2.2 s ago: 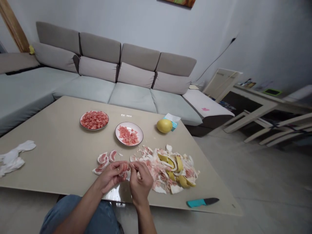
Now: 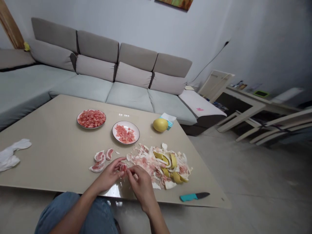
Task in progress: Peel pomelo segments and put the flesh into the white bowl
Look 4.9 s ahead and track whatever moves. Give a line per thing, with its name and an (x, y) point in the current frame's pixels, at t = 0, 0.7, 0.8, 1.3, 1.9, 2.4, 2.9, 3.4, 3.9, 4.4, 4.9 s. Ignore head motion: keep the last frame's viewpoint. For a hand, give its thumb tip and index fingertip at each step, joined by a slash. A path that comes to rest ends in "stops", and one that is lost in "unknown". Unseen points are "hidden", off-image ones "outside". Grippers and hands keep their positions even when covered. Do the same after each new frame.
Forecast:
pink pomelo segment: (123, 168) (123, 169) (122, 169) (119, 171) (120, 174) (124, 169) (122, 164) (120, 162) (123, 168) (122, 171) (122, 175)
left hand: (125, 172)/(127, 159) (125, 170)/(127, 165) (126, 171)/(126, 166) (125, 172)/(126, 172) (125, 173)/(126, 176) (119, 166)/(120, 170) (117, 161)/(117, 160) (117, 159)/(116, 158) (125, 171)/(124, 161) (126, 175)/(126, 170) (125, 177)/(126, 174)
right hand: (129, 170)/(126, 174) (127, 173)/(125, 176) (127, 172)/(125, 176) (128, 172)/(127, 175) (126, 174)/(124, 177) (139, 159)/(135, 164) (150, 161)/(149, 164) (137, 168)/(135, 165) (127, 173)/(126, 166) (127, 177)/(126, 172) (127, 178)/(126, 176)

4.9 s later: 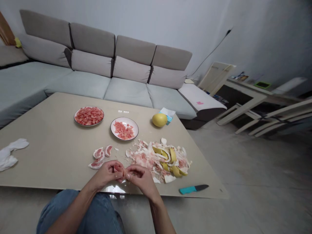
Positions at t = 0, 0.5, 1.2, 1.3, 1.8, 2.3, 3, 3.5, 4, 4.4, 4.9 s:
pink pomelo segment: (121, 171) (121, 168) (113, 161) (113, 161) (117, 168) (116, 169) (114, 164) stops
small piece of pink pomelo flesh: hidden hidden (133, 169) (132, 168) (129, 169) (128, 171) (128, 166) stops
left hand: (124, 173)/(124, 171) (124, 172)/(123, 166) (115, 164)/(116, 161) (116, 162)/(117, 157) (125, 169)/(125, 166) (126, 170)/(125, 169) (124, 165)/(123, 163) (122, 164)/(122, 160) stops
right hand: (126, 175)/(125, 172) (123, 174)/(123, 168) (135, 171)/(133, 164) (136, 171)/(133, 163) (126, 170)/(125, 167) (124, 172)/(124, 172) (125, 166)/(125, 165) (125, 167)/(126, 163) (124, 167)/(126, 162) (126, 165)/(126, 161) (129, 165)/(128, 160)

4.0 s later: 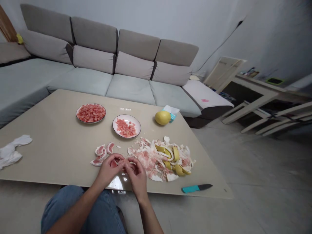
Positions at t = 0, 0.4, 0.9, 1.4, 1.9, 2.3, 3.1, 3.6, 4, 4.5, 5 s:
pink pomelo segment: (117, 162) (117, 162) (116, 162) (119, 163) (118, 163) (114, 156) (117, 161) (117, 163) (116, 161) (116, 159) (112, 157)
small piece of pink pomelo flesh: (129, 164) (128, 164) (129, 164) (130, 163) (131, 144) hidden hidden hidden hidden hidden hidden
left hand: (125, 162)/(124, 159) (125, 161)/(123, 159) (123, 161)/(122, 158) (122, 160)/(123, 157) (121, 159)/(123, 155) (120, 155)/(119, 153) (124, 162)/(124, 157) (125, 164)/(125, 159) (125, 163)/(124, 157) (124, 160)/(122, 157) (121, 157)/(120, 155)
right hand: (126, 165)/(128, 160) (128, 163)/(128, 159) (131, 163)/(130, 158) (133, 163)/(131, 157) (132, 142)/(130, 140) (127, 146)/(124, 144) (127, 163)/(124, 159) (127, 163)/(125, 161) (129, 162)/(126, 162) (130, 161)/(127, 165) (132, 159)/(130, 162)

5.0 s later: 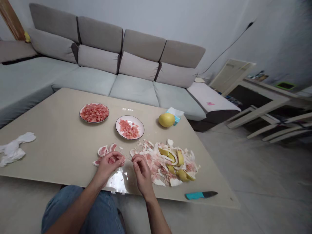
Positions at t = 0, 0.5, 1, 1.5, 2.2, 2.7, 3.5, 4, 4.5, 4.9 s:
pink pomelo segment: (115, 159) (118, 164) (119, 166) (116, 163) (123, 165) (122, 171) (125, 167) (123, 168) (127, 172) (128, 171)
left hand: (124, 159)/(123, 157) (126, 163)/(128, 162) (126, 166)/(127, 169) (123, 161)/(124, 164) (126, 157)/(129, 166) unknown
right hand: (135, 162)/(133, 165) (135, 163)/(132, 164) (130, 165)/(129, 169) (135, 158)/(133, 159) (130, 166)/(127, 163) (129, 172)/(127, 168) (134, 171)/(131, 169) (135, 171)/(133, 174) (137, 171)/(135, 173) (135, 173)/(132, 168)

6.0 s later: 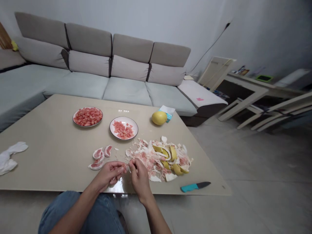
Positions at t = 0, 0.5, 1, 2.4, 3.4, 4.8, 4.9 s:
right hand: (132, 163)/(130, 169) (135, 165)/(132, 162) (129, 169)/(124, 168) (128, 166)/(125, 165) (129, 171)/(128, 172) (131, 169)/(132, 174) (131, 168)/(131, 174)

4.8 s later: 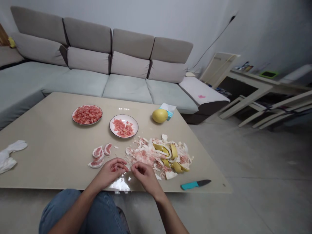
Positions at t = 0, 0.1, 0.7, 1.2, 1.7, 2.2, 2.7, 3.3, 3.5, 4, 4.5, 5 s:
pink pomelo segment: (120, 168) (120, 168) (121, 167) (120, 166) (118, 168) (117, 167) (117, 162) (115, 162) (116, 163) (115, 163) (115, 163) (114, 160)
left hand: (127, 170)/(127, 165) (127, 172)/(127, 165) (124, 167)/(126, 164) (120, 165)/(125, 159) (121, 162)/(123, 163) (125, 168)/(123, 167) (122, 162)/(123, 158) (122, 162)/(122, 160) (123, 163)/(122, 160) (122, 161)/(122, 161) (122, 162)/(120, 162) (120, 159)/(119, 157)
right hand: (131, 167)/(131, 172) (131, 167)/(131, 172) (130, 166)/(130, 174) (139, 164)/(136, 163) (123, 167)/(122, 163) (125, 167)/(124, 169) (125, 164)/(125, 166) (125, 164)/(125, 163) (124, 165)/(124, 162) (124, 164)/(124, 165) (124, 165)/(123, 164) (128, 159)/(126, 157)

